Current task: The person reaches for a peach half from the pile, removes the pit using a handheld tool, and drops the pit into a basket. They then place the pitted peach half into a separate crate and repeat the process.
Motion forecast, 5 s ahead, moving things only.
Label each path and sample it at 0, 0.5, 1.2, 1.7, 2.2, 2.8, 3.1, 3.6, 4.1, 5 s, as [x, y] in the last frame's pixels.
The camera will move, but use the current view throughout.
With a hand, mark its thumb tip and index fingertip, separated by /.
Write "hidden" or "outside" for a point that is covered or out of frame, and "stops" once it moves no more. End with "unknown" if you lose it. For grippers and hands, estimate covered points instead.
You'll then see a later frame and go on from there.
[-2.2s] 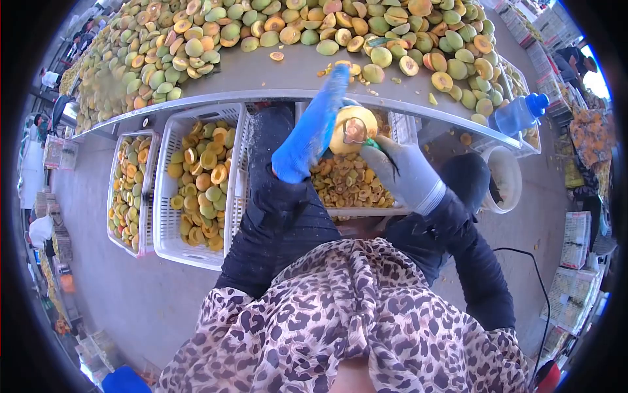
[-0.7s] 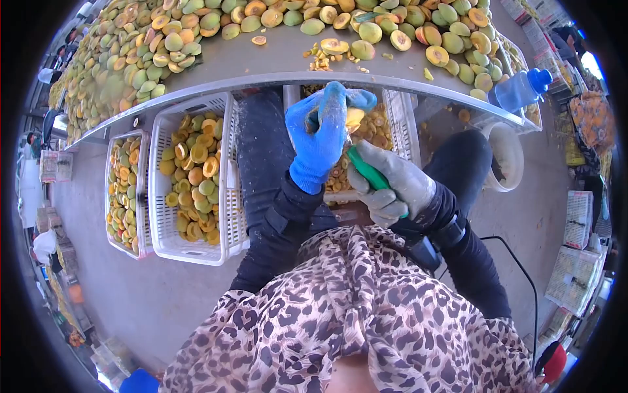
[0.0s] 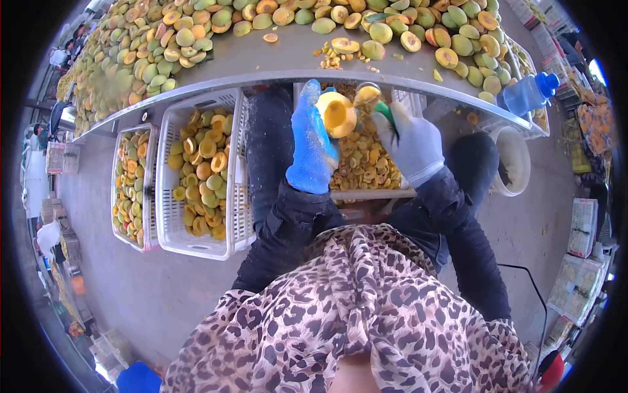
green-handled pitting tool: [381, 108] [407, 117] [395, 117] [382, 114] [372, 138] [394, 142] [376, 98] [396, 138] [400, 132] [402, 104]
yellow peach half: [336, 115] [248, 124] hidden hidden hidden hidden hidden hidden hidden hidden
yellow peach half: [344, 45] [344, 45] [344, 28] [374, 90] [363, 118] [338, 94] [351, 97] hidden hidden hidden
green-yellow peach half: [373, 50] [373, 50] [373, 50] [373, 50] [373, 50] [373, 50] [373, 50] [373, 50] [384, 50] [389, 88]
left hand: [307, 94]/[316, 82] [236, 105]/[230, 104] [343, 31]/[344, 29] [349, 66]/[364, 59] [315, 70]/[368, 86] [322, 72]/[346, 72] [337, 82]/[343, 71] [272, 72]/[258, 67] [392, 50]/[385, 46] [370, 61]/[400, 63]
right hand: [373, 117]/[392, 121] [398, 115]/[412, 119] [390, 122]/[396, 124] [374, 122]/[387, 118] [372, 135]/[367, 162] [391, 125]/[391, 157] [375, 107]/[391, 110] [391, 138]/[401, 146] [398, 133]/[401, 137] [400, 113]/[390, 121]

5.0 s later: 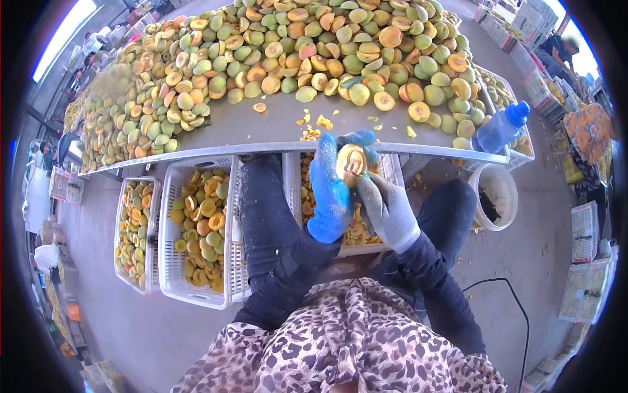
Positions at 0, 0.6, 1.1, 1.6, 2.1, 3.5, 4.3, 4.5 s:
green-handled pitting tool: [363, 175] [373, 223] [383, 199] [375, 185] [359, 209] [359, 190] [357, 220] [360, 218]
green-yellow peach half: [351, 162] [364, 184] [335, 162] [329, 203] hidden hidden hidden hidden
green-yellow peach half: [359, 94] [359, 94] [359, 94] [359, 94] [359, 94] [346, 166] [340, 177] [343, 182]
left hand: [330, 143]/[359, 138] [359, 152]/[380, 173] [324, 143]/[350, 146] [338, 189]/[335, 175] [340, 110]/[340, 89] [330, 137]/[349, 137] [312, 143]/[347, 152] [334, 160]/[357, 164]
right hand: [360, 184]/[355, 190] [366, 203]/[367, 236] [381, 180]/[373, 209] [375, 184]/[379, 188] [355, 208]/[363, 214] [357, 190]/[351, 203] [354, 197]/[355, 234] [359, 195]/[359, 237]

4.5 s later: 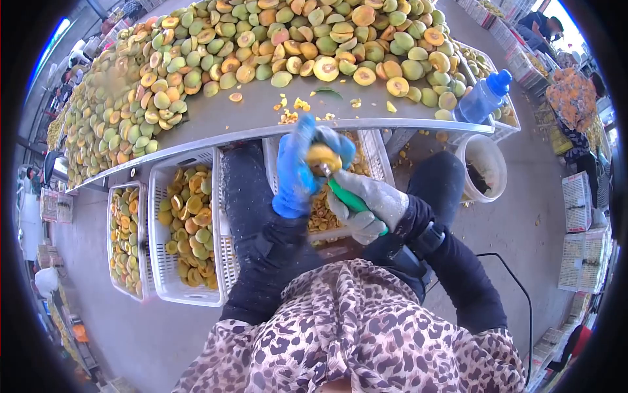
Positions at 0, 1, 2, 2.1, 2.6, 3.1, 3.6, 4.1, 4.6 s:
green-handled pitting tool: [343, 194] [321, 160] [337, 188] [340, 183] [335, 117] [329, 161] [330, 172] [342, 207] [339, 178]
green-yellow peach half: [323, 159] [298, 168] hidden hidden hidden hidden hidden hidden hidden
large yellow peach half: [326, 69] [326, 69] [334, 64] [335, 68] [311, 104] [306, 144] [316, 151] [326, 173] [273, 146]
left hand: [310, 136]/[335, 139] [306, 167]/[309, 157] [333, 73]/[327, 49] [333, 78]/[327, 61] [281, 86]/[313, 74] [295, 117]/[319, 105] [294, 118]/[326, 121] [314, 140]/[337, 152] [251, 133]/[275, 120]
right hand: [340, 170]/[344, 214] [318, 166]/[335, 162] [335, 191]/[346, 191] [337, 185]/[348, 185] [332, 126]/[334, 123] [323, 159]/[325, 182] [323, 171]/[332, 199] [328, 183]/[342, 219] [329, 175]/[338, 192]

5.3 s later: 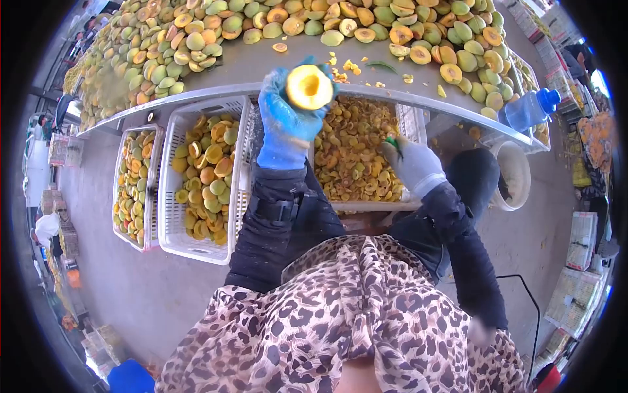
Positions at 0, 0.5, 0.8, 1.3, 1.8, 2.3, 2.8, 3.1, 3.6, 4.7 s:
green-handled pitting tool: [391, 141] [369, 126] [364, 136] [345, 142] [339, 146] [353, 146] [354, 146] [384, 143] [378, 159] [427, 120]
large yellow peach half: [309, 87] [340, 141] [341, 157] [322, 159] [318, 169] [315, 171] [331, 184] [236, 167] hidden hidden
small greenish peach half: [398, 49] [398, 49] [398, 49] [398, 49] [398, 49] [398, 49] [398, 49] [398, 49] [398, 49] [421, 95]
left hand: [277, 71]/[309, 62] [353, 133]/[358, 116] [360, 167]/[358, 144] [297, 132]/[327, 131] [315, 158]/[331, 145] [302, 145]/[326, 150] [337, 168]/[349, 172] [221, 155]/[231, 144] [373, 45]/[367, 44] [390, 58]/[424, 62]
right hand: [383, 143]/[393, 147] [363, 136]/[386, 128] [361, 143]/[382, 136] [342, 150]/[361, 142] [341, 152]/[358, 145] [345, 158]/[359, 148] [373, 138]/[384, 136] [381, 147]/[394, 146] [374, 160]/[384, 160] [425, 123]/[419, 123]

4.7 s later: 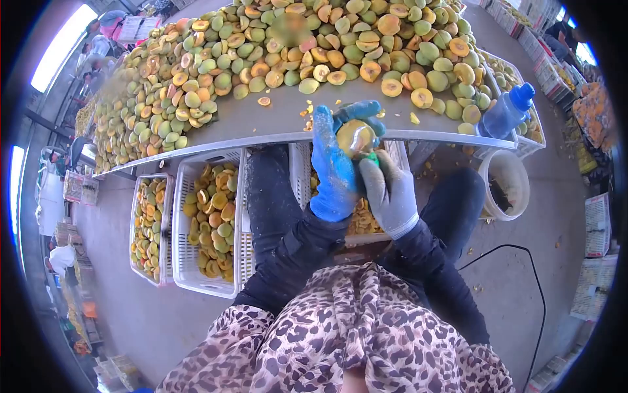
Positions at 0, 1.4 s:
green-handled pitting tool: [371, 157] [341, 177]
small greenish peach half: [355, 139] [318, 167]
left hand: [323, 113]/[363, 104] [291, 140]/[333, 150]
right hand: [367, 162]/[366, 162] [335, 187]/[351, 183]

